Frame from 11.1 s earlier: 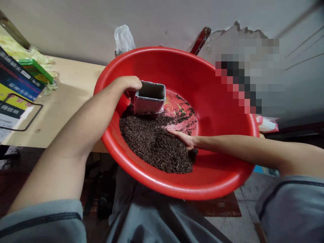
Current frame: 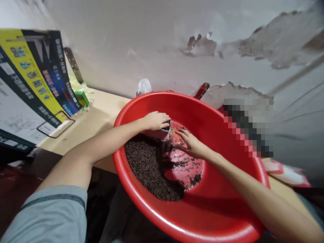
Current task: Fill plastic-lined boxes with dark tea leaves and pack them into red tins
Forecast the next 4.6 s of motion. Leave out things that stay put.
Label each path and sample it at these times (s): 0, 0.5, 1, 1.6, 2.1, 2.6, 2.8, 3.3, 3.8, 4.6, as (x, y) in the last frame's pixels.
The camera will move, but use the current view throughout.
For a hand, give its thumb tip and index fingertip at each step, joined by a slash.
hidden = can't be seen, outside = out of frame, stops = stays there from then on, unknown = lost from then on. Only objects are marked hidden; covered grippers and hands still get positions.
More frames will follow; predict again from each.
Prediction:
red tin with plastic liner: (159, 132) (163, 126) (166, 128) (167, 125) (163, 124) stops
dark tea leaves: (151, 167) (151, 167) (151, 167) (151, 167) (151, 167) (146, 164) (147, 150) (174, 102) (149, 162) (149, 162)
left hand: (169, 126)/(171, 121) (170, 134)/(168, 114) (176, 128)/(171, 111) (174, 127)/(173, 110) (169, 112)/(167, 101) (171, 103)/(170, 103) (167, 103)/(165, 105) (156, 101)/(157, 101) (174, 119)/(173, 106) (166, 128)/(170, 103)
right hand: (175, 144)/(173, 131) (186, 136)/(181, 126) (189, 139)/(191, 135) (192, 128)/(194, 129) (175, 138)/(175, 144) (139, 142)/(140, 140) (142, 142)/(143, 138) (162, 108)/(165, 102) (163, 119)/(167, 106) (163, 123)/(164, 108)

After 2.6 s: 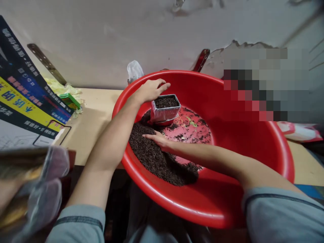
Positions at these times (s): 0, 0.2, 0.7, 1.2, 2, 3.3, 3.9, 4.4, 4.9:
dark tea leaves: (156, 155) (154, 142) (173, 81) (161, 156) stops
left hand: (169, 83)/(167, 85) (165, 85)/(163, 88) (152, 86)/(152, 85) (175, 101)/(171, 88) (169, 114)/(168, 84) (163, 86)/(156, 82) (149, 90)/(149, 83) (154, 89)/(154, 84) (166, 118)/(164, 90)
right hand: (144, 135)/(145, 133) (147, 135)/(147, 130) (160, 92)/(162, 85) (164, 105)/(164, 90) (164, 109)/(162, 92) (155, 106)/(158, 113) (155, 102)/(151, 95) (161, 105)/(160, 92) (174, 96)/(170, 90)

